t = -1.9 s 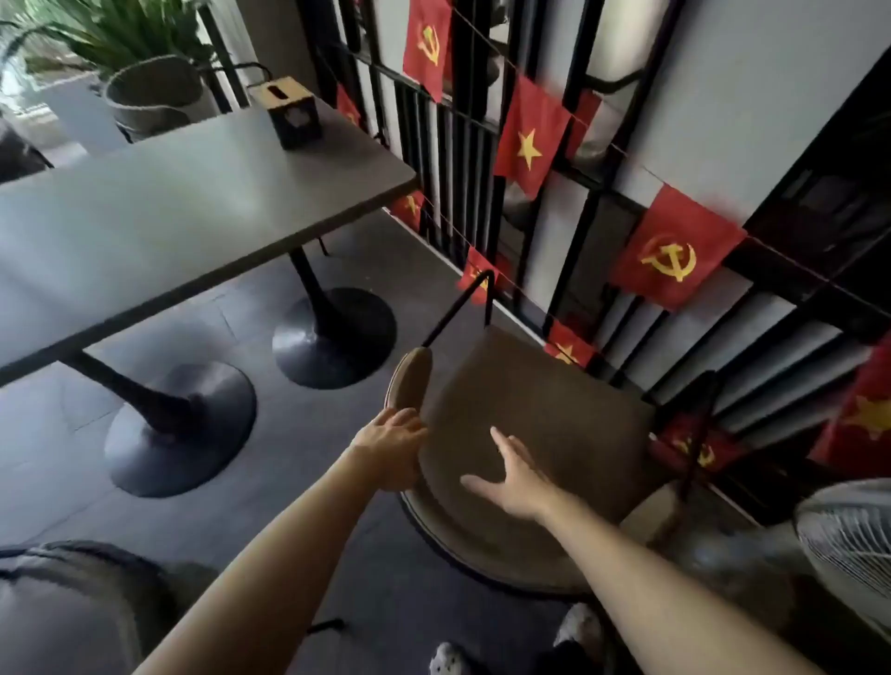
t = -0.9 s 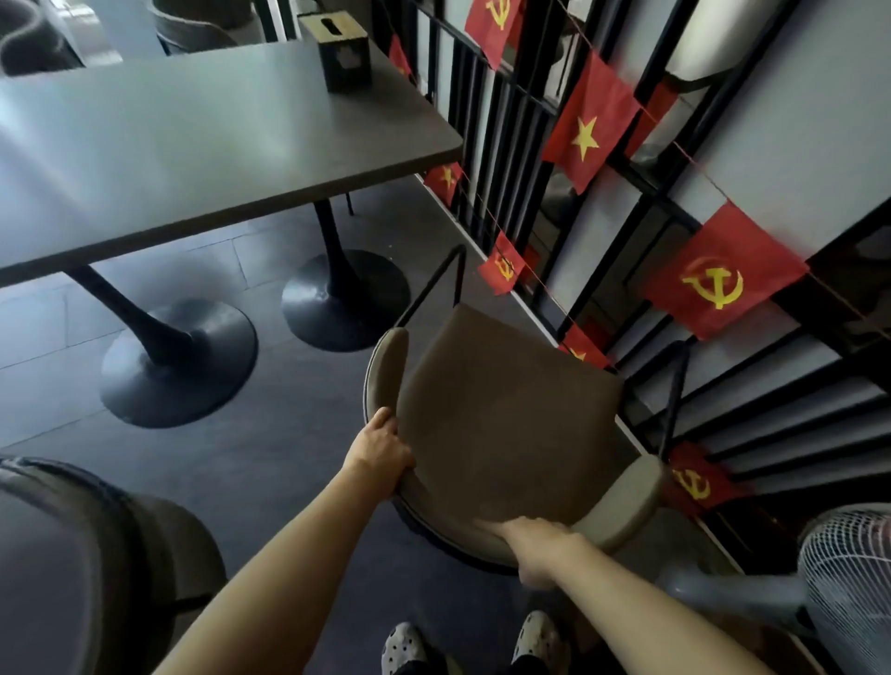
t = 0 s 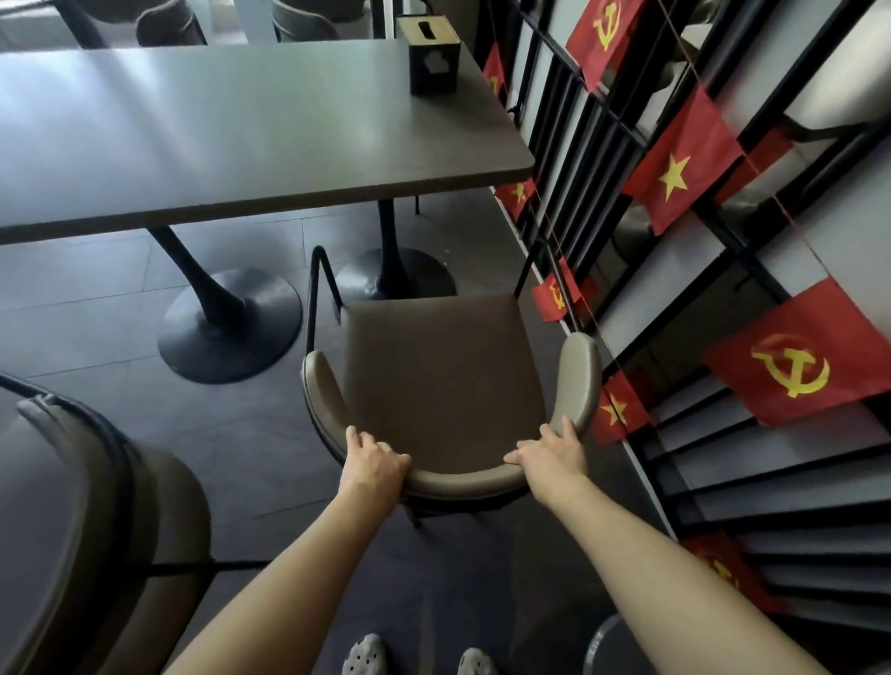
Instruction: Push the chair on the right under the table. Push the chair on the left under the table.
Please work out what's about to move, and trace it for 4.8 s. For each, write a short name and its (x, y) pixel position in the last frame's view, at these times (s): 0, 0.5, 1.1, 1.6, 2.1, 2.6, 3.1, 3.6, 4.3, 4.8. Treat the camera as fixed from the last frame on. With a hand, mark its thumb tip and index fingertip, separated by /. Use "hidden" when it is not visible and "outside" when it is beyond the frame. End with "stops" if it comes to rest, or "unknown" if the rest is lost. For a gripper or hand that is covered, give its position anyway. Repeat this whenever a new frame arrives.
beige padded armchair with black frame: (445, 397) (447, 384) (455, 381) (488, 366) stops
beige padded armchair with black frame: (77, 536) (77, 536) (77, 536) (77, 536) outside outside (52, 545) (141, 486) (190, 465) (231, 449)
left hand: (388, 481)/(393, 458) (412, 458)/(419, 439) (440, 444)/(431, 421) (177, 535)/(125, 495) outside outside outside outside outside outside
right hand: (537, 459)/(504, 451) (562, 433)/(532, 421) (529, 439)/(490, 419) (279, 513)/(234, 468) (42, 634)/outside (58, 582)/(80, 568) outside/(6, 647) outside outside outside

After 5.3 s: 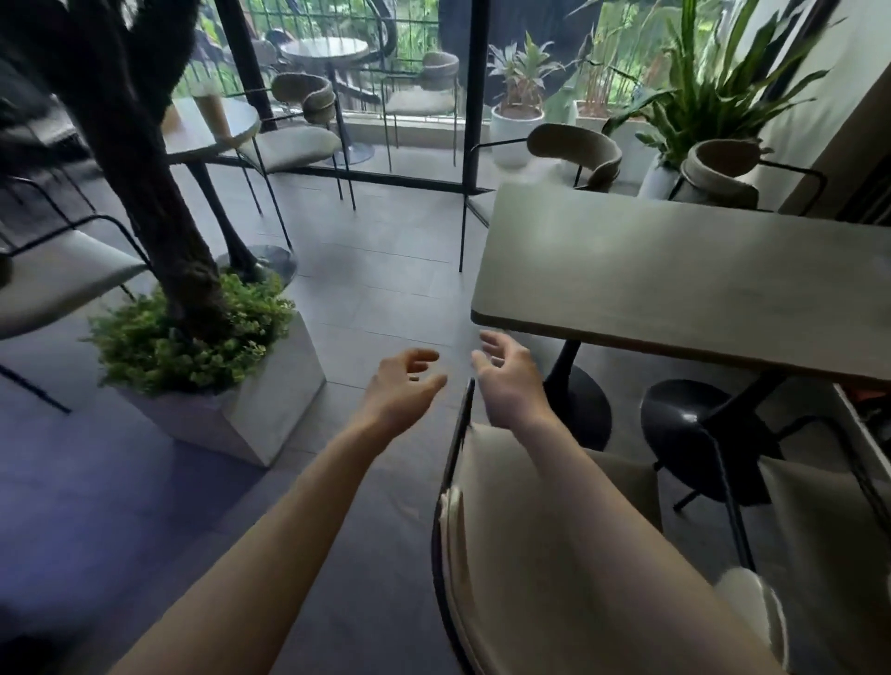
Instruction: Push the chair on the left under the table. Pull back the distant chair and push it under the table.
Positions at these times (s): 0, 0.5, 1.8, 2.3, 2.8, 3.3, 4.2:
left hand: (445, 372)/(439, 354) (368, 215)/(372, 210) (443, 61)/(446, 63) (477, 45)/(482, 46) (519, 35)/(525, 37) (583, 60)/(591, 62) (605, 133)/(595, 142)
right hand: (475, 351)/(479, 329) (423, 191)/(430, 183) (477, 70)/(483, 72) (500, 54)/(509, 57) (534, 50)/(546, 54) (584, 73)/(594, 80) (579, 131)/(575, 142)

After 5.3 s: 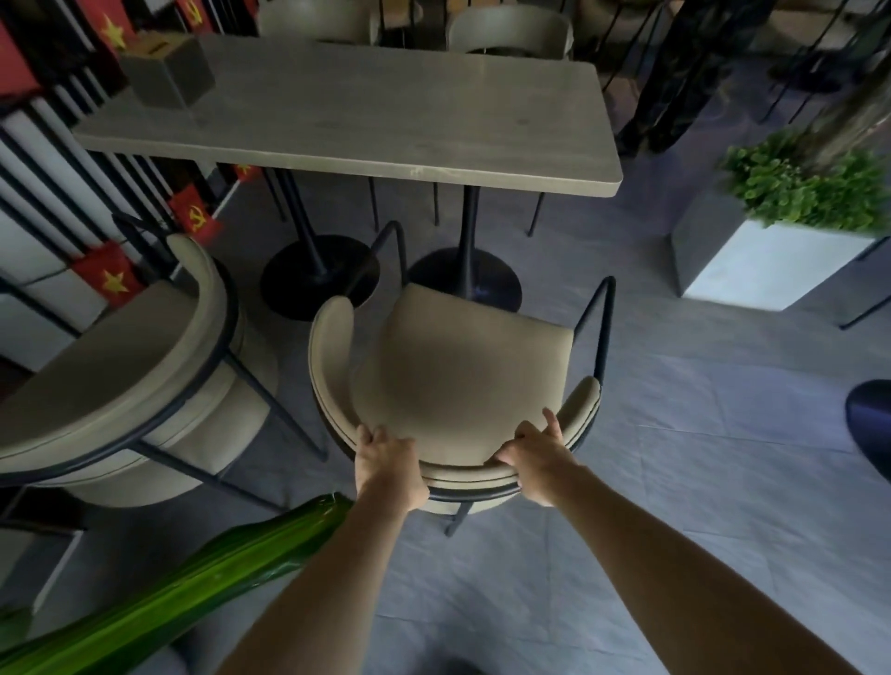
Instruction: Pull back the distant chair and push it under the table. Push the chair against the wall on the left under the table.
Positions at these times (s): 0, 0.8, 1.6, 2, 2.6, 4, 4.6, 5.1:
beige padded armchair with black frame: (459, 383) (459, 375) (477, 375) stops
beige padded armchair with black frame: (125, 390) (125, 390) (125, 390) (127, 378) (126, 383) (106, 309) (61, 294) (106, 312)
left hand: (413, 480)/(398, 455) (453, 453)/(445, 440) (183, 361)/(172, 337) (138, 416)/(122, 383) (163, 396)/(152, 403) outside outside outside
right hand: (525, 468)/(495, 452) (542, 418)/(526, 408) (259, 377)/(256, 328) (185, 373)/(159, 336) (204, 333)/(204, 331) (83, 366)/(96, 354) (123, 310)/(166, 267) (155, 328)/(215, 300)

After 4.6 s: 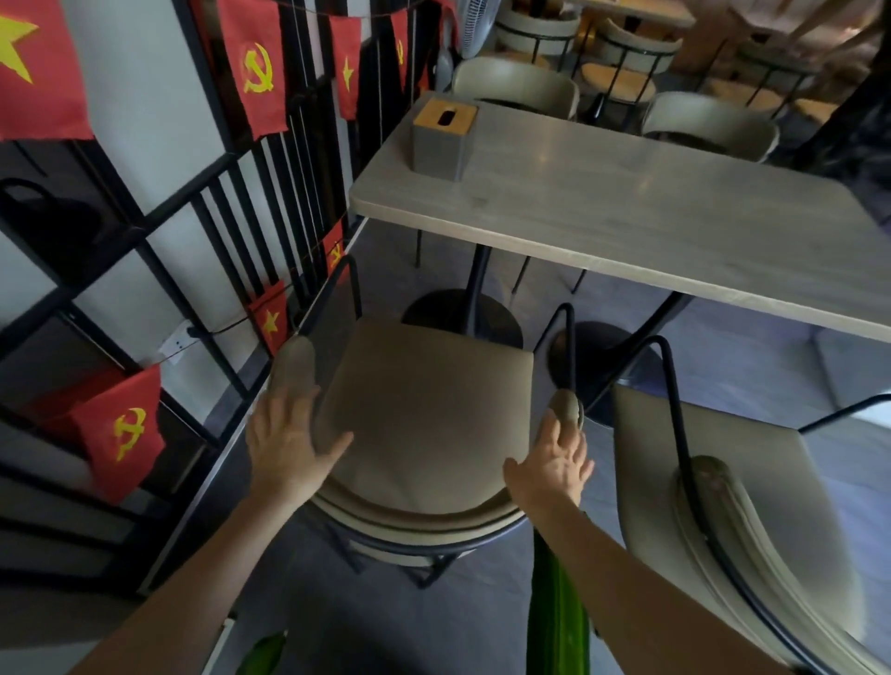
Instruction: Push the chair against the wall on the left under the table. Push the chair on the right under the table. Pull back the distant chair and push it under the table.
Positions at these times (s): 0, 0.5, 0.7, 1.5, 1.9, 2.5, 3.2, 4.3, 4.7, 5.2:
beige padded armchair with black frame: (738, 522) (738, 522) (738, 522) (738, 522) (738, 522) (738, 522) (749, 533) (740, 504) (829, 295) (829, 295)
beige padded armchair with black frame: (429, 425) (429, 431) (434, 430) (473, 419) stops
left hand: (359, 433)/(315, 388) (311, 445)/(268, 405) (319, 444)/(278, 404) (383, 420)/(335, 379) (418, 447)/(364, 391) (788, 543)/(718, 485) (765, 532)/(714, 498) (734, 498)/(695, 437) (881, 471)/(830, 395) outside
right hand: (513, 461)/(552, 409) (527, 479)/(577, 444) (535, 479)/(576, 441) (582, 462)/(633, 424) (613, 436)/(663, 423) (870, 544)/(883, 502) outside outside outside outside

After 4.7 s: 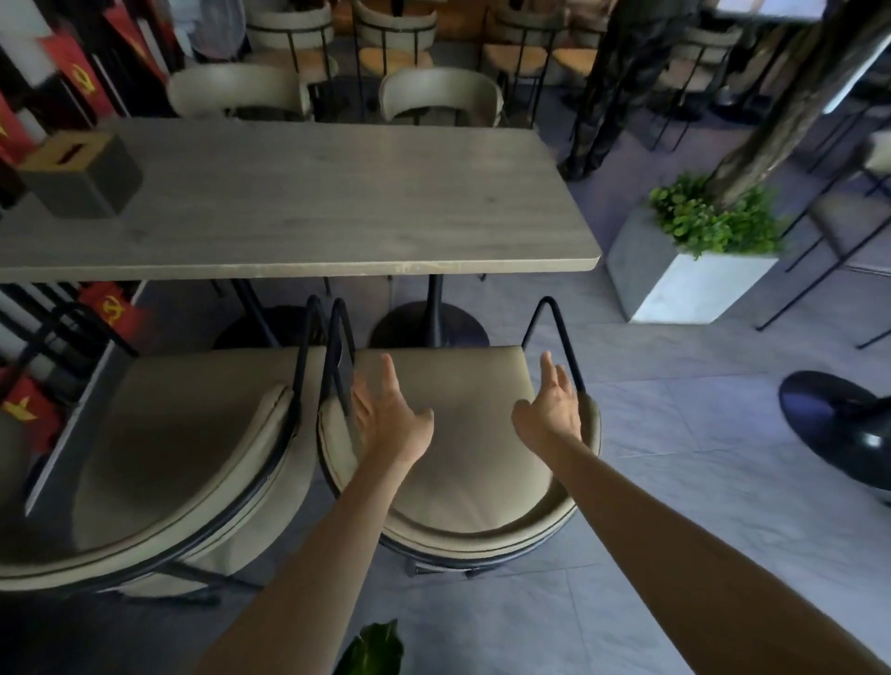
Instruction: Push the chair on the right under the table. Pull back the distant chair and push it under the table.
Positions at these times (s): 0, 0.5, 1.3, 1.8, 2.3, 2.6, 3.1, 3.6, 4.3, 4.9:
beige padded armchair with black frame: (440, 103) (440, 103) (440, 103) (440, 103) (440, 103) (440, 103) (440, 103) (440, 103) (443, 133) (427, 144)
left hand: (429, 406)/(381, 352) (601, 230)/(553, 189) (579, 90)/(562, 91) (547, 58)/(526, 53) (489, 32)/(465, 27) (446, 9)/(424, 5) (434, 16)/(425, 22) (464, 47)/(464, 54) (461, 77)/(470, 83) (446, 70)/(457, 81)
right hand: (523, 409)/(547, 351) (645, 238)/(652, 205) (617, 89)/(611, 75) (571, 44)/(563, 39) (496, 6)/outside outside (414, 18)/(399, 19) (432, 52)/(419, 59) (421, 76)/(399, 67) (403, 81)/(381, 72)

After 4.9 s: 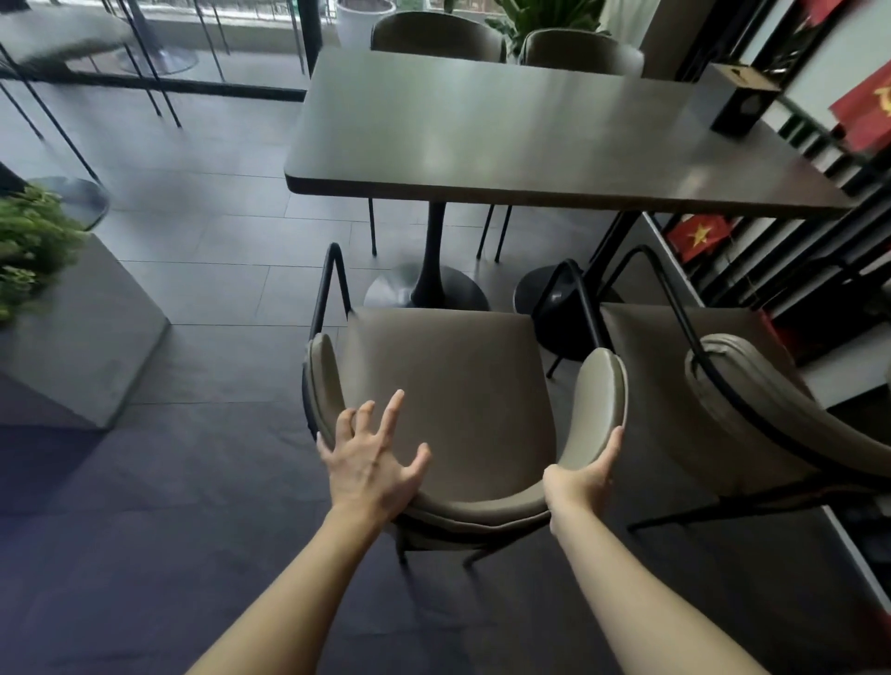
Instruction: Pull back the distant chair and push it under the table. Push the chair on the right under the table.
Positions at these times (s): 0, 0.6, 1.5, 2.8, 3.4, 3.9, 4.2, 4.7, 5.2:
beige padded armchair with black frame: (724, 397) (724, 397) (724, 397) (751, 385) (713, 396) (709, 402) (691, 401) (682, 397) (680, 396)
beige padded armchair with black frame: (457, 418) (480, 390) (474, 383) (438, 392) stops
left hand: (425, 442)/(397, 386) (460, 396)/(430, 349) (458, 393)/(425, 386) (719, 365)/(683, 329) (856, 459)/(817, 419) (831, 436)/(812, 426) (804, 434)/(784, 419) (776, 422)/(762, 413) (775, 427)/(760, 418)
right hand: (557, 476)/(621, 428) (585, 426)/(643, 386) (592, 421)/(644, 378) (737, 351)/(767, 334) outside outside outside outside outside

